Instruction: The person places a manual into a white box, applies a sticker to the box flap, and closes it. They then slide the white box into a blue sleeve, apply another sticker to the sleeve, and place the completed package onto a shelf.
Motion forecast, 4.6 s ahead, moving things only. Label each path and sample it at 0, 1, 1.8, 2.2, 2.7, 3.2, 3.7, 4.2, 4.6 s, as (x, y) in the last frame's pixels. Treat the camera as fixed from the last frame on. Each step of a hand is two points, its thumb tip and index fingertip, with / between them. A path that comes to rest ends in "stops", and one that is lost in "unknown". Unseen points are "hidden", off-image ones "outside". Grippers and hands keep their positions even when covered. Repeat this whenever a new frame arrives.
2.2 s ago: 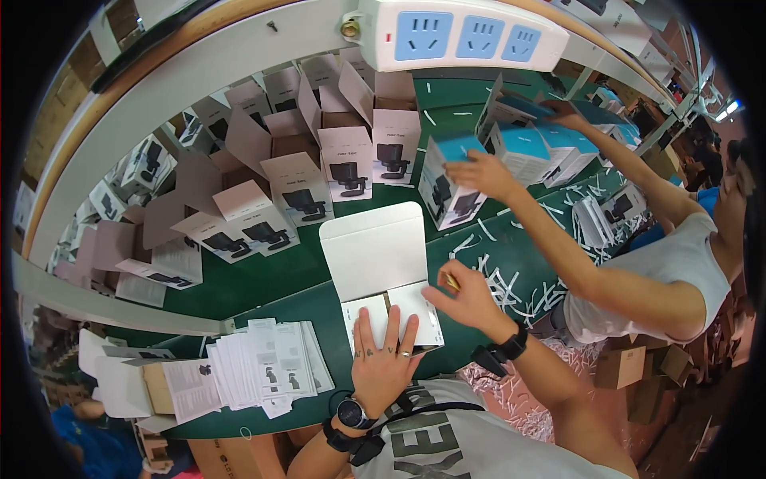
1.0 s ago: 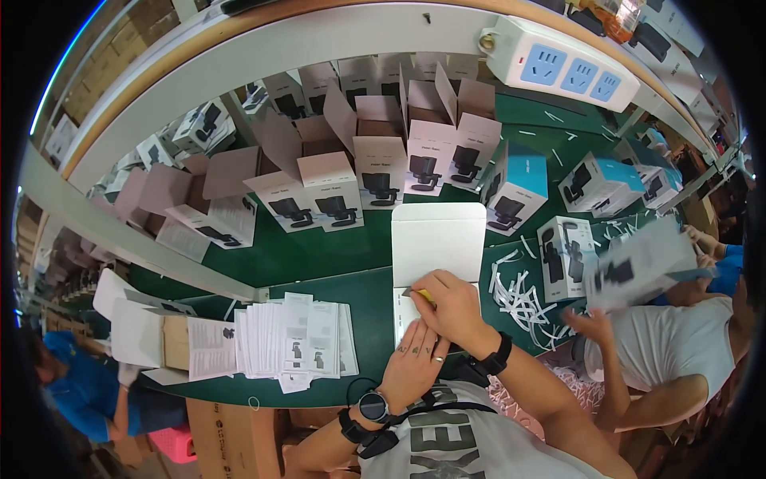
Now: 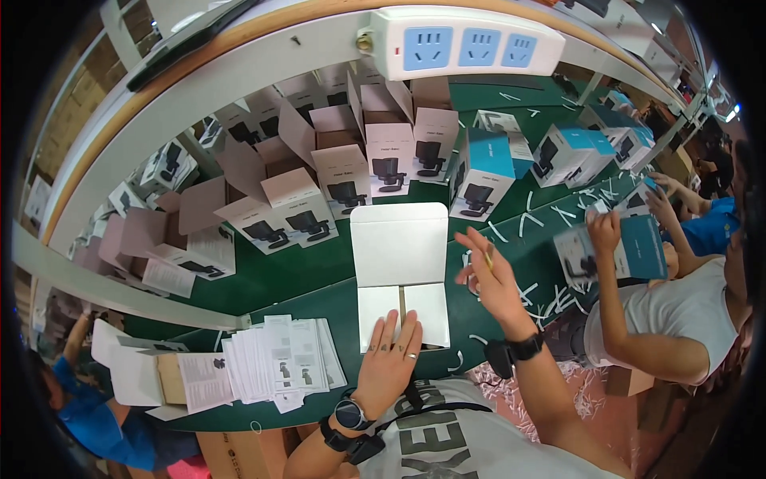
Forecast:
white product box with teal lid: (402, 305) (400, 319) (407, 312) (410, 311) (414, 315) (279, 253) (238, 252) stops
white product box with teal lid: (433, 137) (433, 137) (433, 137) (433, 137) (433, 137) (433, 137) (380, 160) (290, 354) (279, 358)
small yellow utility knife: (488, 259) (398, 322) (468, 346) (464, 354) hidden hidden hidden hidden (399, 371)
folded white paper manual: hidden hidden hidden hidden hidden hidden hidden (260, 362) (237, 411)
left hand: (408, 355)/(416, 327) (410, 358)/(406, 336) (396, 358)/(377, 325) (424, 355)/(421, 311) (425, 350)/(414, 293) (285, 291)/(259, 231) (281, 305)/(254, 286) (286, 362)/(268, 348) (296, 418)/(200, 387)
right hand: (475, 264)/(468, 248) (389, 345)/(384, 337) (443, 345)/(445, 319) (443, 348)/(441, 331) (437, 352)/(434, 338) (441, 188)/(434, 176) (435, 145)/(431, 135) (331, 366)/(332, 348) (387, 386)/(384, 376)

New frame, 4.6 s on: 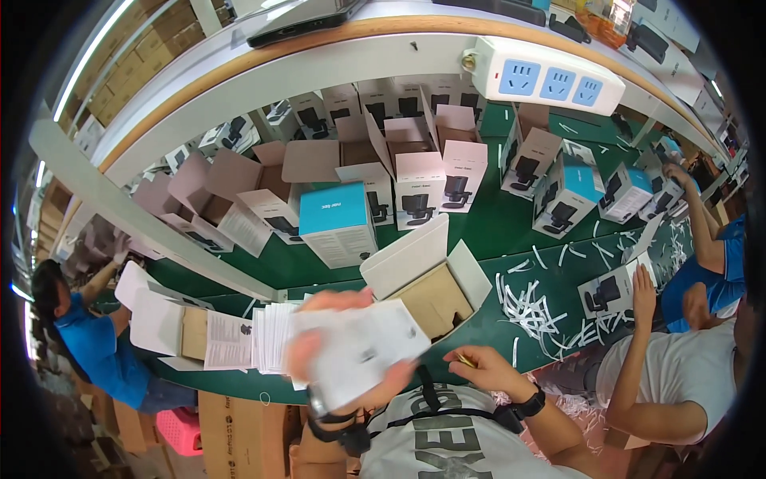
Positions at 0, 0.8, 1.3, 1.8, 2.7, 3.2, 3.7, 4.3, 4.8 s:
white product box with teal lid: (429, 297) (404, 295) (393, 295) (383, 292) (376, 303) (363, 300) (342, 312) stops
small yellow utility knife: (464, 359) (461, 318) (451, 280) (449, 313) (363, 299) (442, 300) (407, 311) (329, 314) (408, 354)
left hand: (413, 365)/(332, 316) (432, 349)/(424, 309) (415, 346)/(417, 310) (408, 345)/(408, 311) (392, 357)/(396, 331) (369, 350)/(376, 324) (353, 352)/(357, 325) (345, 350)/(339, 316) (327, 347)/(316, 308)
right hand: (451, 372)/(448, 363) (449, 313)/(454, 302) (444, 280)/(448, 273) (432, 333)/(436, 324) (356, 299)/(357, 293) (426, 307)/(421, 293) (382, 326)/(372, 307) (322, 337)/(320, 327) (394, 359)/(388, 321)

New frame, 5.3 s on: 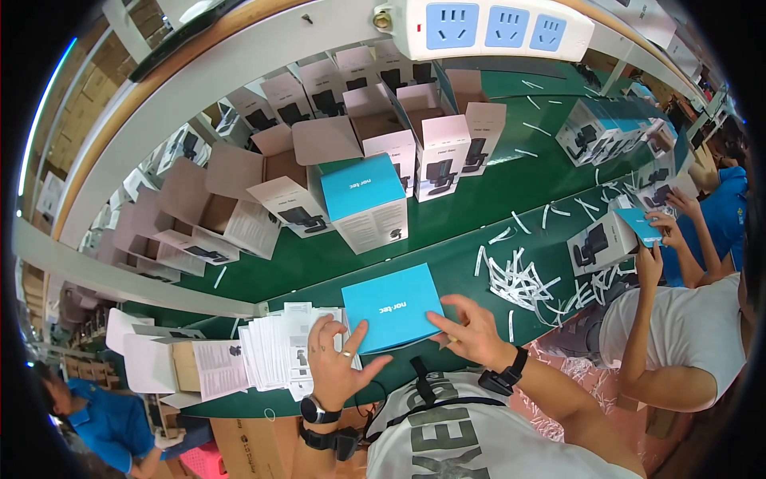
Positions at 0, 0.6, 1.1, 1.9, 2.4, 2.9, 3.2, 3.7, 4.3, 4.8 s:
white product box with teal lid: (393, 308) (388, 302) (372, 275) (278, 248) stops
white product box with teal lid: (440, 150) (440, 150) (440, 150) (427, 228) (385, 327) (385, 327) (385, 327) (370, 320) hidden hidden
small yellow utility knife: (452, 339) (464, 274) (472, 219) (460, 266) (416, 398) (446, 380) (463, 338) (450, 326) (431, 310) (436, 315)
folded white paper manual: hidden hidden hidden (283, 341) (278, 342) (343, 327) hidden hidden hidden hidden
left hand: (383, 354)/(365, 320) (400, 344)/(377, 289) (373, 323)/(350, 257) (320, 326)/(301, 315) (301, 359)/(281, 339) (350, 351)/(336, 320) (351, 348)/(337, 310) (402, 366)/(389, 323) unknown
right hand: (436, 335)/(428, 316) (422, 339)/(415, 328) (459, 204)/(446, 191) (443, 262)/(447, 259) (404, 414)/(394, 400) (434, 387)/(430, 378) (439, 346)/(440, 334) (415, 320)/(419, 297) (424, 315)/(426, 313) (428, 313)/(428, 310)

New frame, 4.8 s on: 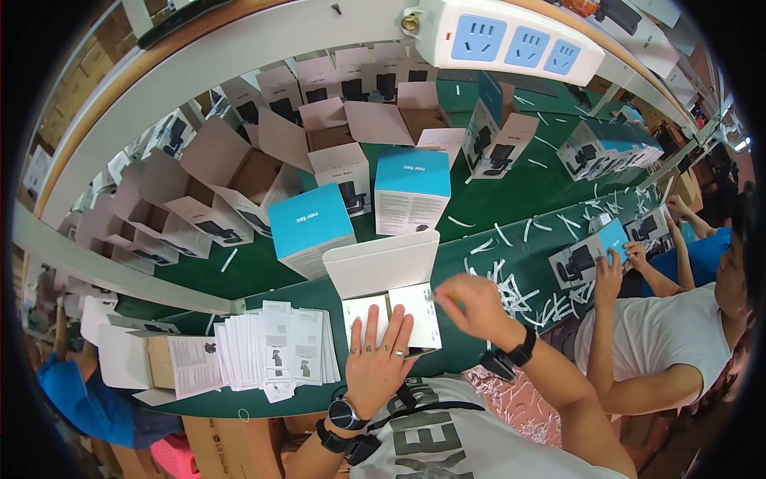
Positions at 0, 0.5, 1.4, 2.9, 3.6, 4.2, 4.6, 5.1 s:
white product box with teal lid: hidden hidden (403, 311) (382, 352) (373, 351) (364, 347) (362, 338) (356, 334)
small yellow utility knife: (447, 306) (451, 312) hidden (349, 344) (364, 358) (445, 378) (439, 373) hidden
right hand: (439, 304)/(440, 301) (443, 325)/(443, 314) (379, 309)/(377, 301) (345, 363)/(339, 349) (361, 380)/(359, 372) (414, 384)/(412, 354) (419, 365)/(415, 344) (399, 367)/(396, 352)

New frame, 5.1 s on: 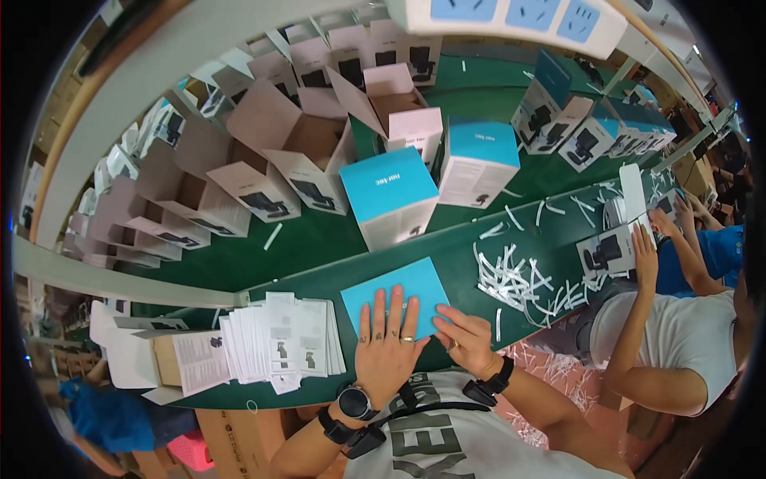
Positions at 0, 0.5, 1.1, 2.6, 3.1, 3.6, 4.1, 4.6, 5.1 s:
white product box with teal lid: (396, 304) (400, 304) (424, 216) (518, 153) stops
white product box with teal lid: (409, 125) (409, 125) (409, 125) (439, 146) (441, 276) (400, 299) (400, 299) (400, 299) (395, 295)
small yellow utility knife: hidden hidden hidden hidden hidden (483, 316) (472, 331) (464, 317) (451, 298)
folded white paper manual: hidden hidden hidden hidden hidden (285, 330) (352, 323) hidden hidden
left hand: (423, 343)/(415, 302) (393, 353)/(375, 291) (396, 252)/(377, 206) (428, 125)/(423, 110) (382, 320)/(394, 306) (302, 335)/(288, 333) (368, 339)/(332, 294) (371, 332)/(319, 290) (422, 338)/(407, 293)
right hand: (436, 337)/(435, 321) (448, 327)/(444, 315) (485, 306)/(487, 304) (488, 302)/(490, 302) (486, 309)/(490, 287) (475, 313)/(478, 304) (469, 330)/(467, 322) (476, 310)/(475, 301) (441, 296)/(446, 276)

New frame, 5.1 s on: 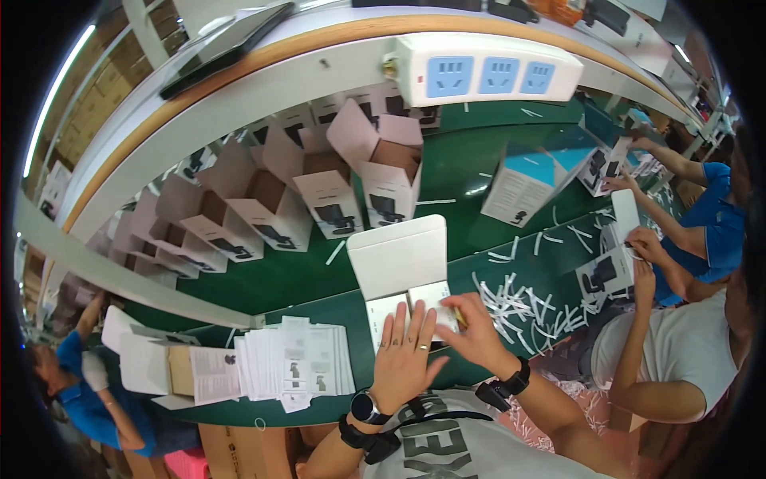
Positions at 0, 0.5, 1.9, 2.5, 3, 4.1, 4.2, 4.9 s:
white product box with teal lid: (409, 310) (414, 312) (423, 312) (433, 317) (400, 336) (406, 328) (404, 328) (405, 313)
small yellow utility knife: (458, 316) (467, 287) hidden hidden hidden (531, 275) (511, 313) (458, 352)
left hand: (431, 352)/(419, 310) (433, 355)/(434, 314) (433, 366)/(439, 337) (436, 358)/(448, 330) (423, 363)/(421, 339) (409, 353)/(386, 330) (407, 351)/(377, 326) (418, 353)/(407, 314)
right hand: (449, 315)/(454, 297) (456, 293)/(462, 281) (398, 308)/(400, 302) (499, 280)/(500, 271) (477, 326)/(465, 306) (496, 293)/(502, 270) (485, 325)/(485, 296) (445, 343)/(441, 326)

